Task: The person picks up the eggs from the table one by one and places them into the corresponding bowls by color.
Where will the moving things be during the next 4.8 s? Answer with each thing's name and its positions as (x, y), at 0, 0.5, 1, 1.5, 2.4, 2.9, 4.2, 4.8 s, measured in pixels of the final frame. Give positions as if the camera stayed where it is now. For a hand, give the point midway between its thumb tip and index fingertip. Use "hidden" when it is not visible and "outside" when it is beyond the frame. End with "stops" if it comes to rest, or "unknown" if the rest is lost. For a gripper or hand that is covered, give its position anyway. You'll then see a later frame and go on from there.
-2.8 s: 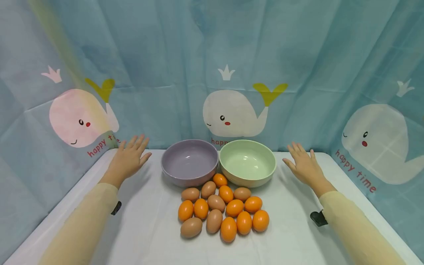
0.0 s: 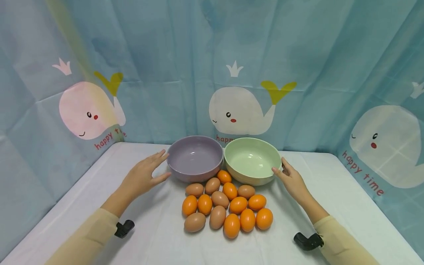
left hand: (163, 165) (163, 171) (163, 178) (172, 184) (184, 199) (185, 202) stops

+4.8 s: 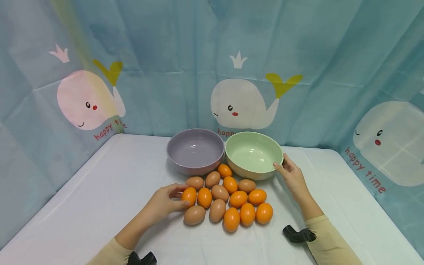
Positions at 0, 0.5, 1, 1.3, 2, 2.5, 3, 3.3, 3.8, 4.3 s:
orange egg: (189, 197) (188, 181) (190, 167) (191, 157) (195, 147) (199, 144) (200, 144) (200, 145) (202, 151) (202, 153)
left hand: (185, 197) (184, 181) (185, 166) (186, 156) (190, 146) (194, 141) (195, 141) (196, 143) (198, 149) (198, 151)

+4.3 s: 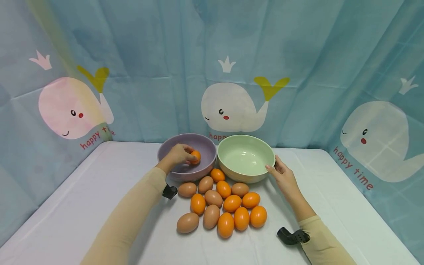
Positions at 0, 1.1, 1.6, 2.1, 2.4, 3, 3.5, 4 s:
left hand: (190, 155) (190, 156) (189, 150) (182, 152) (177, 164) (175, 184) (181, 194) (183, 205)

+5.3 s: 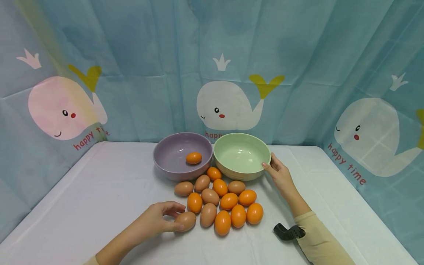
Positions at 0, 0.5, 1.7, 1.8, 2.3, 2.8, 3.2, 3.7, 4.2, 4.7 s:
brown egg: (185, 222) (185, 222) (196, 176) (199, 172) (213, 162) (226, 153) (233, 150) (239, 146) (242, 149) (241, 154)
left hand: (180, 222) (180, 224) (190, 175) (193, 171) (209, 161) (222, 151) (230, 149) (236, 145) (240, 149) (239, 154)

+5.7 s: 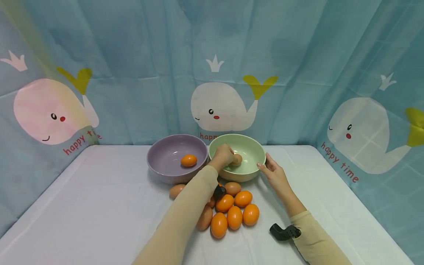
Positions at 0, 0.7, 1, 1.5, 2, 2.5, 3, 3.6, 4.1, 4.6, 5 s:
left hand: (233, 160) (231, 144) (221, 148) (207, 161) (186, 176) (171, 186) (165, 189) (164, 190) (167, 193) (171, 195) (173, 194)

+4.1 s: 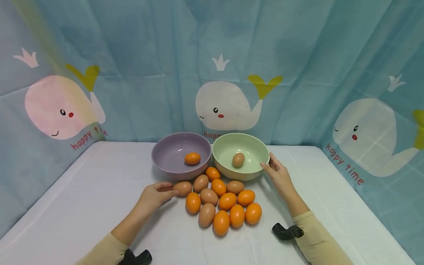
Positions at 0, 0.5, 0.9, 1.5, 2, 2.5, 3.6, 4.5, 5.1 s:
brown egg: (182, 188) (182, 190) (184, 190) (180, 189) (191, 177) (203, 161) (227, 142) (237, 139) (239, 143)
left hand: (170, 190) (175, 191) (177, 191) (173, 189) (182, 175) (196, 159) (222, 141) (233, 139) (234, 143)

